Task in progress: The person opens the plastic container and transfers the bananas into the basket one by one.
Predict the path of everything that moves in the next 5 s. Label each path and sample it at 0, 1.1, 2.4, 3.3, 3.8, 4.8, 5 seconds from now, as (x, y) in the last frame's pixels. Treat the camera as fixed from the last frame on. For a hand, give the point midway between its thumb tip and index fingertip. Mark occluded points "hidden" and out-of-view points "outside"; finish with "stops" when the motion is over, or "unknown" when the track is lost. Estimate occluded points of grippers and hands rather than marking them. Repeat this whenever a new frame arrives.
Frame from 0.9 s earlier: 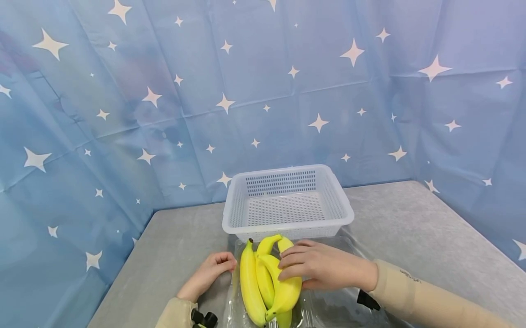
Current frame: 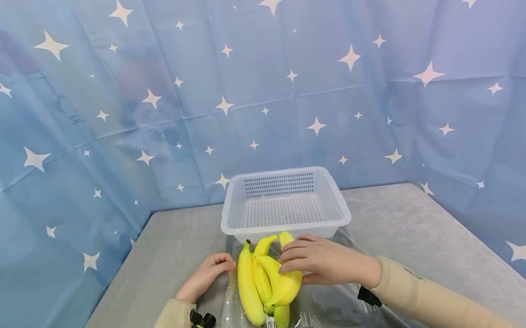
yellow banana: (292, 276) (292, 268) (293, 234) (294, 219) (296, 215) (300, 212) (301, 212)
right hand: (298, 281) (297, 272) (301, 235) (303, 221) (305, 217) (309, 216) (309, 216)

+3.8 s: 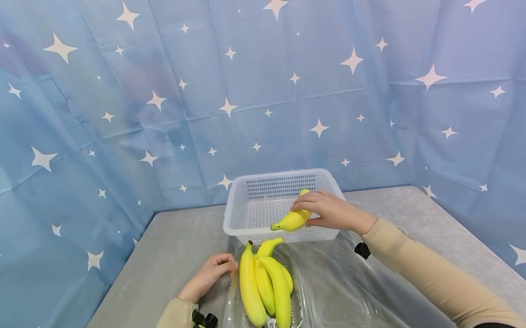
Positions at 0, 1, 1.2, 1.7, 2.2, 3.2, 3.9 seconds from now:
yellow banana: (298, 216) (302, 213) (303, 213) (294, 212) (291, 208) stops
right hand: (307, 219) (311, 217) (311, 217) (312, 216) (312, 217) (306, 226) (297, 244)

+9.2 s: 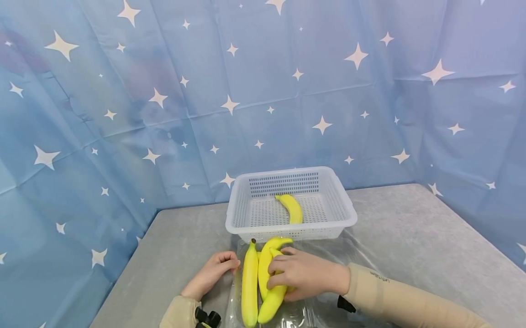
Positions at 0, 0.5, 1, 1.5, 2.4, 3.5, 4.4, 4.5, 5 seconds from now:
yellow banana: (279, 289) (279, 287) (278, 283) (279, 280) (277, 274) (275, 266) (277, 258) (277, 257) (278, 252)
right hand: (283, 294) (282, 294) (282, 290) (283, 287) (281, 280) (280, 273) (281, 265) (281, 264) (282, 258)

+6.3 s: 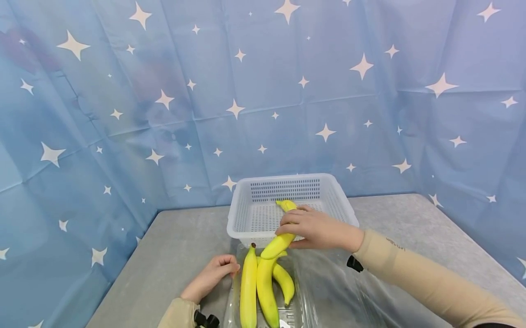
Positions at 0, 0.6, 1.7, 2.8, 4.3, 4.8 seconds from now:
yellow banana: (286, 237) (291, 226) (302, 210) (310, 215) (314, 220) (314, 222)
right hand: (291, 243) (296, 233) (307, 216) (315, 222) (318, 225) (319, 226)

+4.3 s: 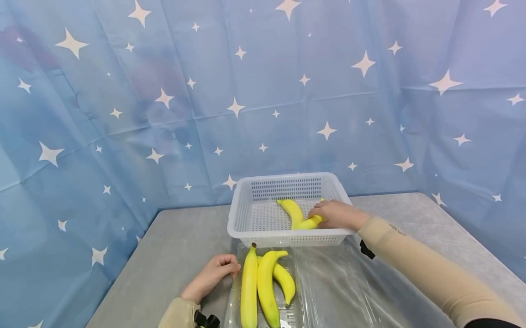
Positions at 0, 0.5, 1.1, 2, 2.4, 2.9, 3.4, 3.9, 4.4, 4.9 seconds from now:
right hand: (319, 225) (320, 226) (321, 227) (320, 229) (320, 230) (320, 230) (322, 230) (321, 223) (311, 218) (291, 239)

